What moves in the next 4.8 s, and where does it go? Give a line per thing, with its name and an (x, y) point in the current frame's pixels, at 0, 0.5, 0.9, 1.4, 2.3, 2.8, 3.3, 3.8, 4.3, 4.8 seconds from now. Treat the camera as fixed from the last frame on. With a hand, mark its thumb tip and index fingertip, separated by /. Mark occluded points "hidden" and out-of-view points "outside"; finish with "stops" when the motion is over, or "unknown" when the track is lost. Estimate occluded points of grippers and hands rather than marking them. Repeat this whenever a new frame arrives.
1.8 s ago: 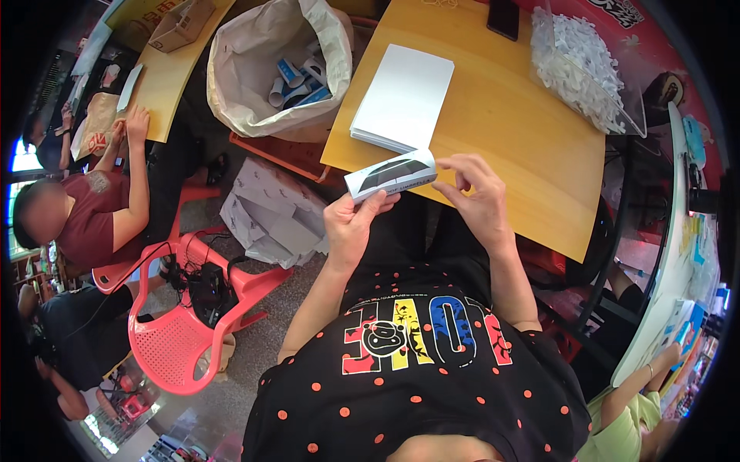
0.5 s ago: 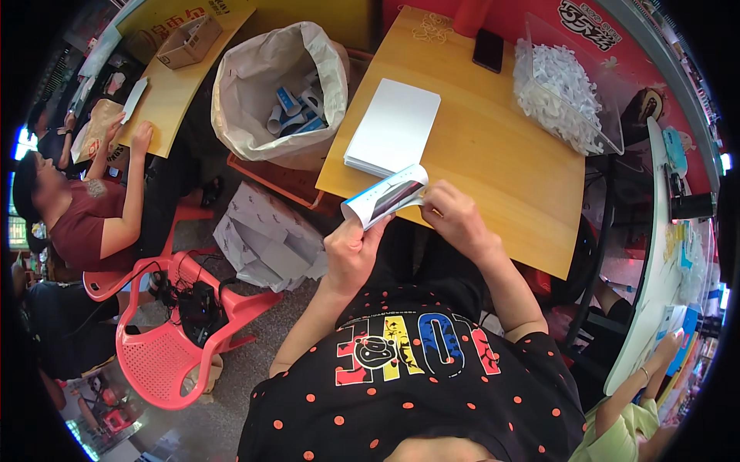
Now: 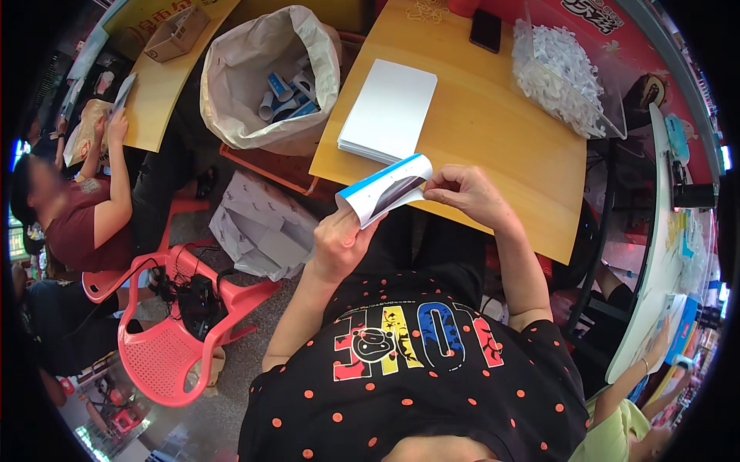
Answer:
printed umbrella packaging card: (384, 191) (377, 187) (383, 192) (383, 195) (379, 194) (375, 184) (370, 177) (381, 174) (390, 179) (397, 178)
white adhesive backing strip: hidden hidden hidden hidden (405, 198) (405, 277) hidden hidden hidden hidden
left hand: (379, 213)/(377, 200) (372, 210)/(370, 197) (376, 215)/(374, 203) (375, 218)/(374, 205) (369, 218)/(371, 205) (368, 206)/(367, 191) (344, 185)/(356, 179) (362, 183)/(372, 176) (374, 190)/(381, 181) (379, 180)/(390, 177)
right hand: (428, 192)/(431, 193) (436, 198)/(434, 200) (427, 190)/(426, 191) (422, 194)/(426, 201) (423, 197)/(426, 204) (470, 253)/(475, 250) (520, 110)/(518, 105) (430, 178)/(434, 177) (410, 188)/(411, 178) (425, 178)/(415, 174)

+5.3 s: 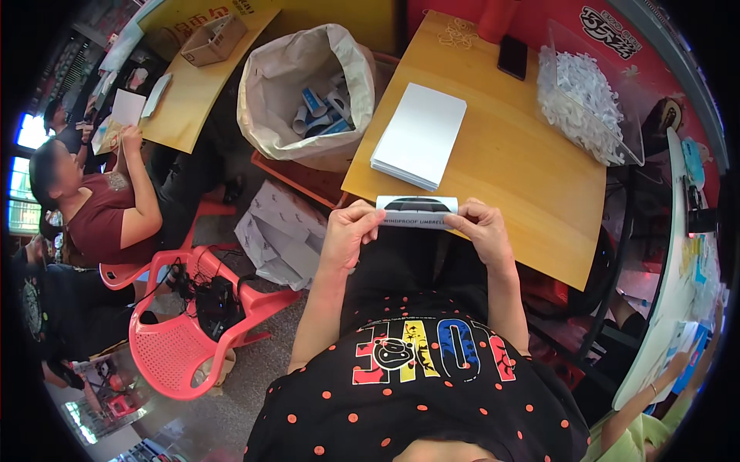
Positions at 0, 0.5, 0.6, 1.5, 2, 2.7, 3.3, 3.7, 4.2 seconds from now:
printed umbrella packaging card: (416, 213) (322, 91) hidden hidden hidden hidden hidden hidden hidden
printed umbrella packaging card: (421, 133) (421, 133) (421, 133) (391, 203) (414, 228) (411, 218) stops
left hand: (382, 213)/(381, 221) (315, 171)/(315, 154) (335, 186)/(335, 170) (340, 182)/(377, 179) (392, 241)/(406, 231) (384, 242)/(395, 235) (398, 237)/(401, 225) (393, 232)/(400, 225) (388, 223)/(399, 219)
right hand: (450, 215)/(450, 219) (434, 174)/(443, 150) (431, 178)/(438, 154) (434, 238)/(428, 233) (453, 209)/(448, 213) (451, 217)/(451, 215) (446, 213)/(453, 213) (447, 214)/(448, 211) (444, 214)/(446, 211)

